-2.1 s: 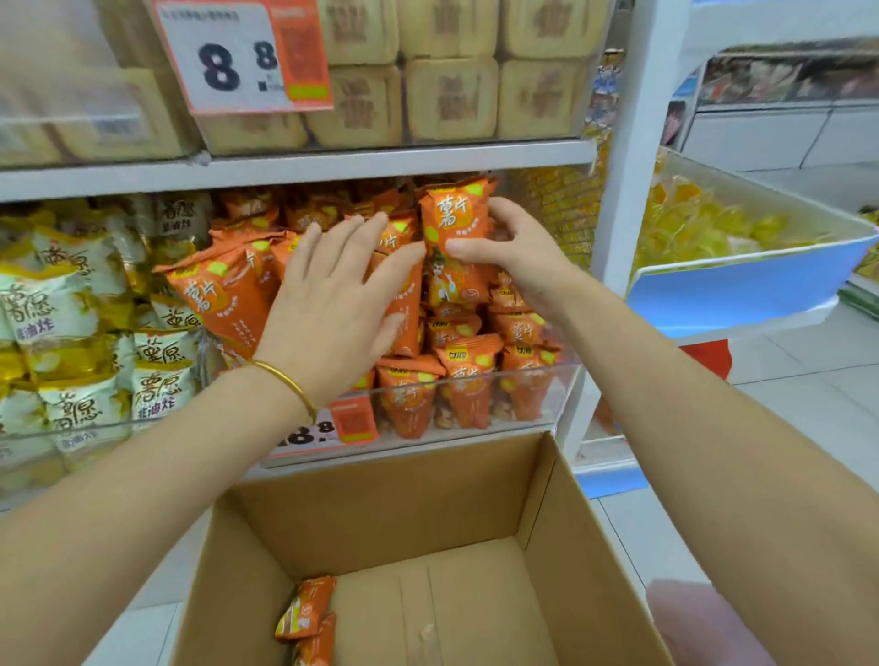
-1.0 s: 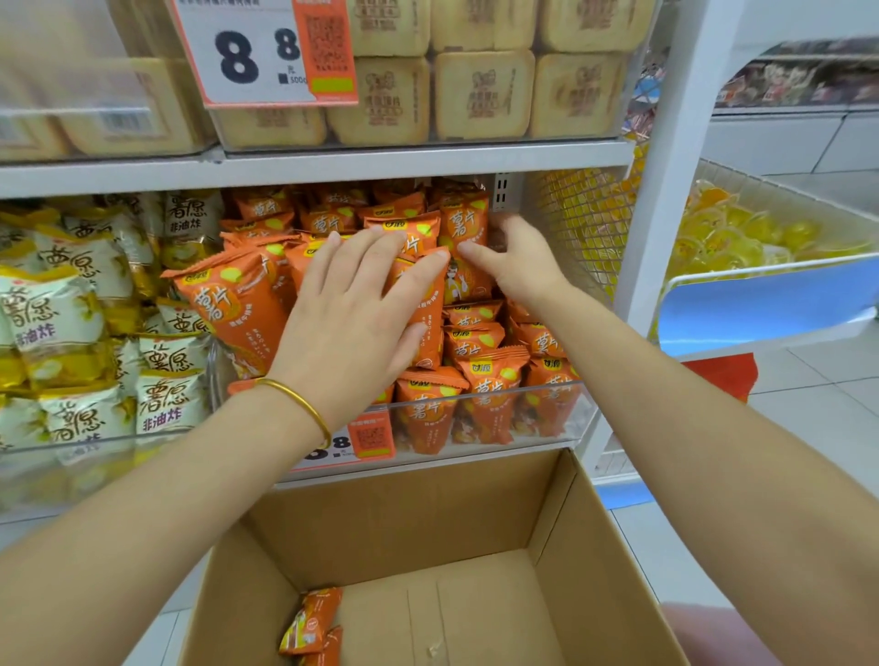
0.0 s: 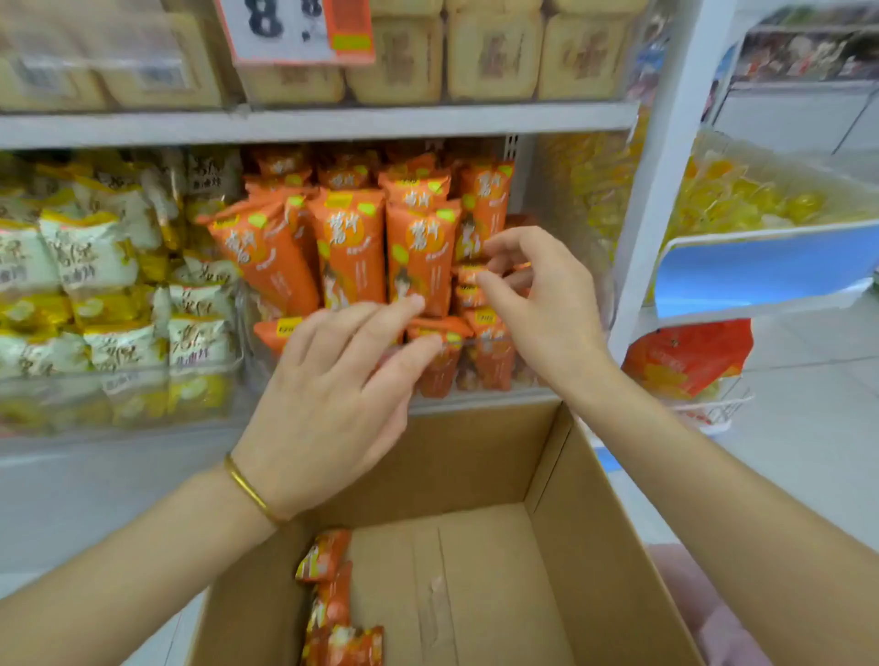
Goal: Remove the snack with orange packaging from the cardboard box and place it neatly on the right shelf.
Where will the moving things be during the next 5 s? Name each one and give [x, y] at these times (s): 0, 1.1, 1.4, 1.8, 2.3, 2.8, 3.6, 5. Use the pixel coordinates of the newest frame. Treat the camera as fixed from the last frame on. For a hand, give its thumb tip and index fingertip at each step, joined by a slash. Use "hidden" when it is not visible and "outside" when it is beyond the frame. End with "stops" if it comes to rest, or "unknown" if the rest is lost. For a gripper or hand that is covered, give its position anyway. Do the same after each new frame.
pair of orange snack packs: [325, 573] [334, 558] [336, 555] [379, 526] [416, 498] [515, 335] [492, 240] [482, 247]

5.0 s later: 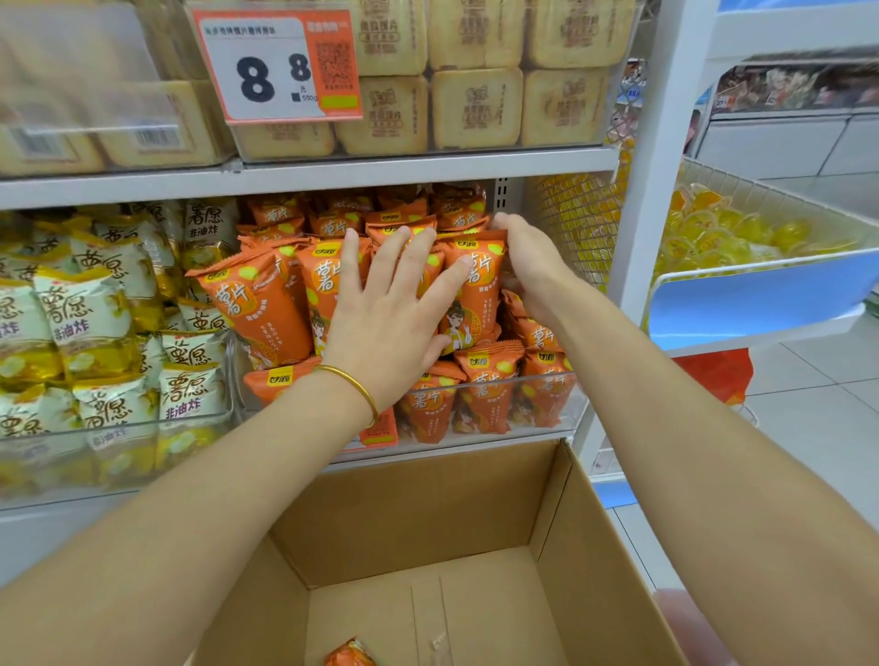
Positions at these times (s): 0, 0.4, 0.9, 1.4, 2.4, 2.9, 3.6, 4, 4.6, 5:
pair of orange snack packs: [349, 655] [349, 655] [349, 655] [349, 655] outside [356, 626] [375, 586] [377, 595] [403, 560] [431, 550]
left hand: [436, 341]/[449, 258] [440, 340]/[450, 257] [449, 340]/[454, 263] [281, 632]/[293, 599] outside/[216, 657] [267, 643]/[280, 601] [363, 593]/[357, 588] [348, 557]/[356, 527] [391, 551]/[388, 496] [428, 587]/[410, 484]
right hand: [492, 223]/[471, 239] [487, 240]/[466, 262] [527, 227]/[504, 240] [375, 575]/[365, 580] outside [362, 604]/[354, 613] [406, 585]/[405, 569] outside/[412, 584] [434, 550]/[413, 500] [452, 491]/[416, 481]

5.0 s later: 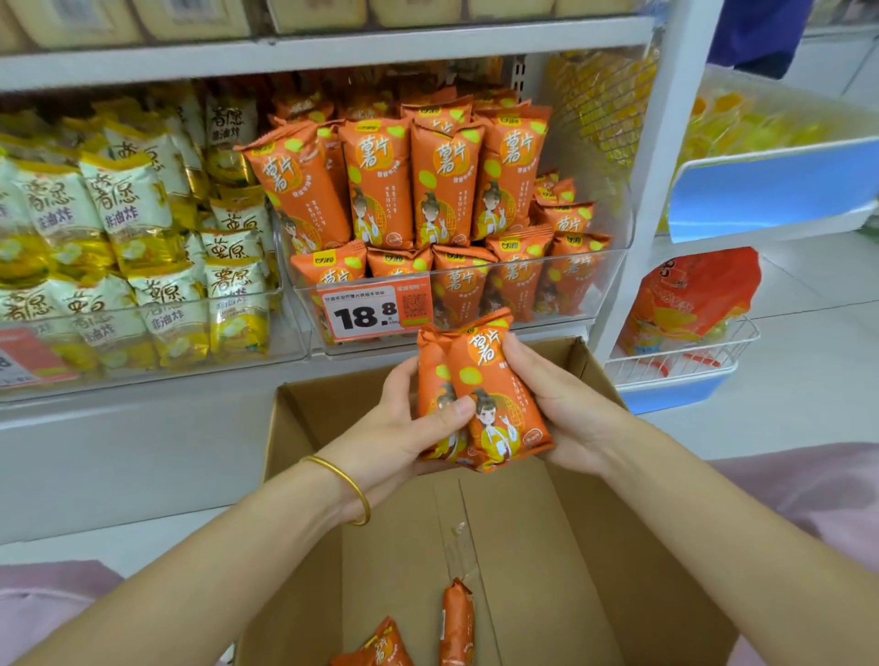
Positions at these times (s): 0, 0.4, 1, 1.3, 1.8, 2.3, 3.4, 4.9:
pair of orange snack packs: [478, 393] [618, 254] [582, 110] [560, 103] [546, 122] [550, 114] [538, 103] [538, 103]
pair of orange snack packs: [426, 636] [426, 636] hidden hidden hidden hidden hidden outside
left hand: [482, 407]/[450, 352] [612, 270]/[555, 227] [523, 176]/[518, 113] [518, 175]/[514, 116] [516, 174]/[516, 112] [519, 170]/[517, 110] [510, 182]/[515, 119] [332, 524]/[331, 513]
right hand: [496, 340]/[456, 349] [647, 227]/[555, 227] [542, 133]/[568, 92] [527, 119]/[542, 85] [517, 120]/[522, 94] [536, 109]/[575, 101] [586, 151]/[587, 121] outside/[371, 655]

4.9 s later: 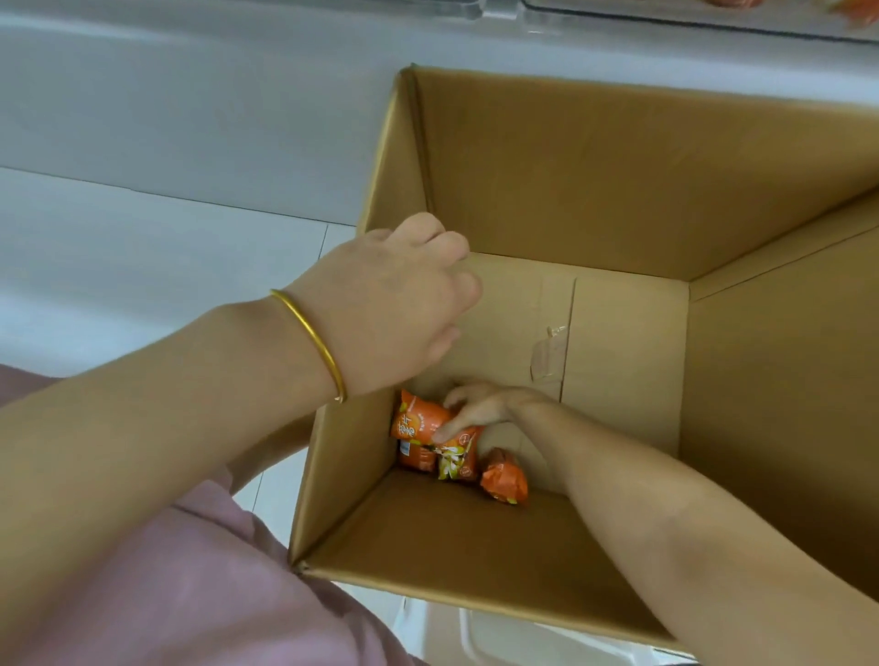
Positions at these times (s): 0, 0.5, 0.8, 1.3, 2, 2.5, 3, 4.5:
pair of orange snack packs: [437, 431] [470, 412] [591, 333] [756, 238] hidden hidden hidden hidden
left hand: [456, 318]/[450, 296] [474, 305]/[482, 271] [541, 321]/[492, 238] [768, 328]/[681, 233] unknown
right hand: [434, 438]/[440, 408] [460, 419]/[472, 410] [672, 318]/[572, 300] [840, 253]/[785, 202] unknown

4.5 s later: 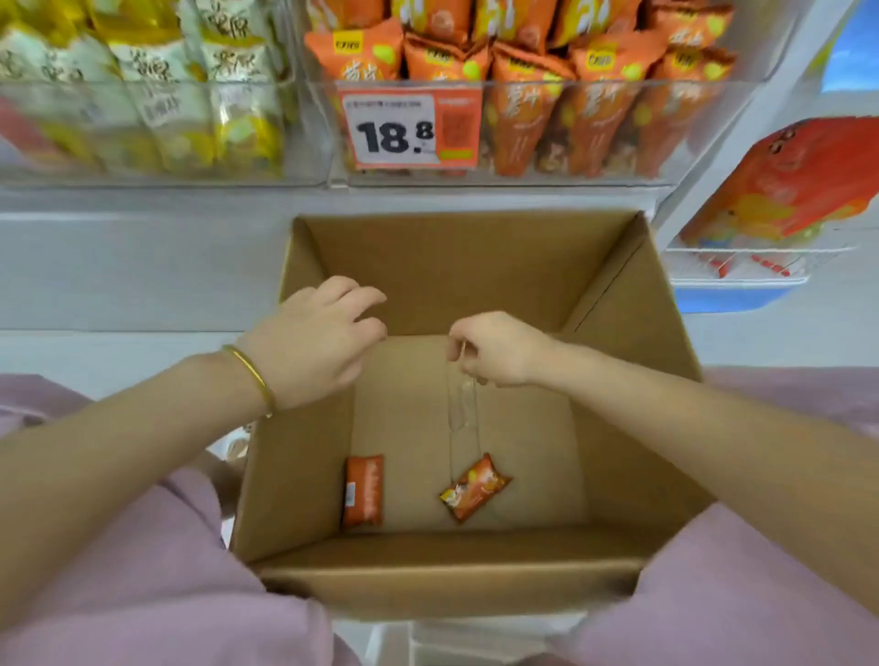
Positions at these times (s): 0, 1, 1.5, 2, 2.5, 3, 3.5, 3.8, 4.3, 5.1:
orange snack pack: [474, 488] [464, 504] [382, 470] [362, 496] [388, 443] [451, 341] [509, 324] [531, 285] outside outside
orange snack pack: [363, 492] [363, 492] [363, 492] [350, 515] [357, 468] [389, 362] [410, 299] [476, 248] outside hidden
left hand: [349, 357]/[358, 339] [306, 408]/[312, 389] [315, 393]/[318, 379] [310, 379]/[318, 368] [329, 357]/[339, 335] [431, 378]/[395, 338] [403, 283]/[427, 294] [486, 274]/[503, 272] outside outside
right hand: [464, 355]/[449, 358] [458, 518]/[443, 474] [384, 472]/[393, 459] [353, 505]/[352, 478] [380, 445]/[382, 431] [451, 325]/[433, 324] [533, 310]/[522, 279] [543, 241]/[515, 218] outside outside

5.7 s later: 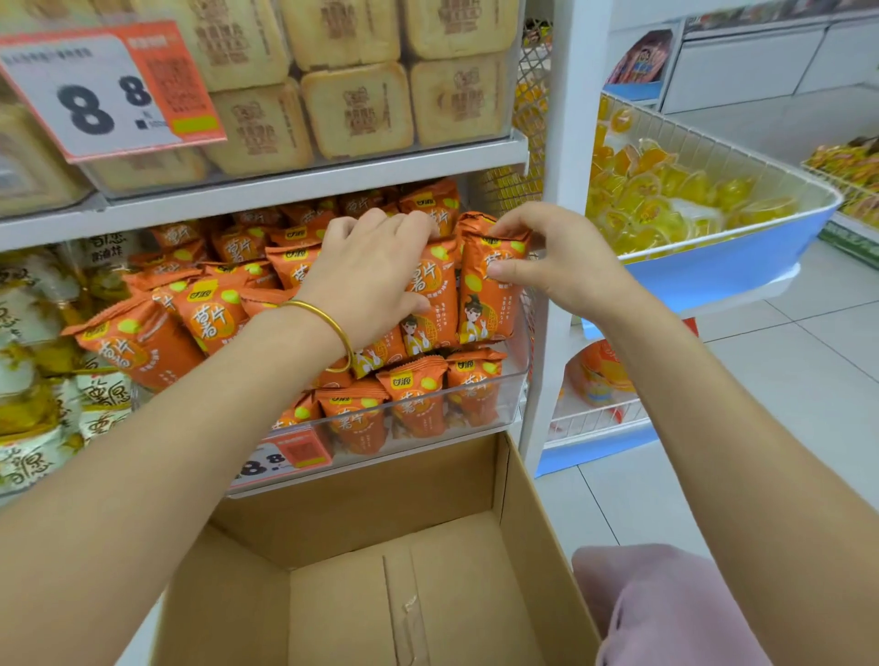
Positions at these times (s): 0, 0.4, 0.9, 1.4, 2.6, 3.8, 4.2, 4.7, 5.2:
orange snack pack: [490, 286] [489, 291] [487, 293] [456, 287] stops
clear plastic bin of orange snacks: [360, 423] [360, 423] [360, 423] [360, 423] [360, 423] [349, 423] [338, 383] stops
left hand: [435, 297]/[436, 221] [429, 304]/[431, 235] [438, 294]/[442, 212] [368, 287]/[343, 233] [206, 317]/[171, 270] [254, 432]/[259, 424] [246, 389]/[255, 380] [291, 355]/[301, 315] [334, 313]/[316, 243]
right hand: [482, 267]/[487, 231] [464, 291]/[488, 218] [472, 280]/[505, 208] [471, 288]/[526, 202] [235, 309]/[247, 254] [387, 400]/[384, 399] [376, 359]/[374, 356] [389, 312]/[389, 281] [392, 278]/[429, 221]

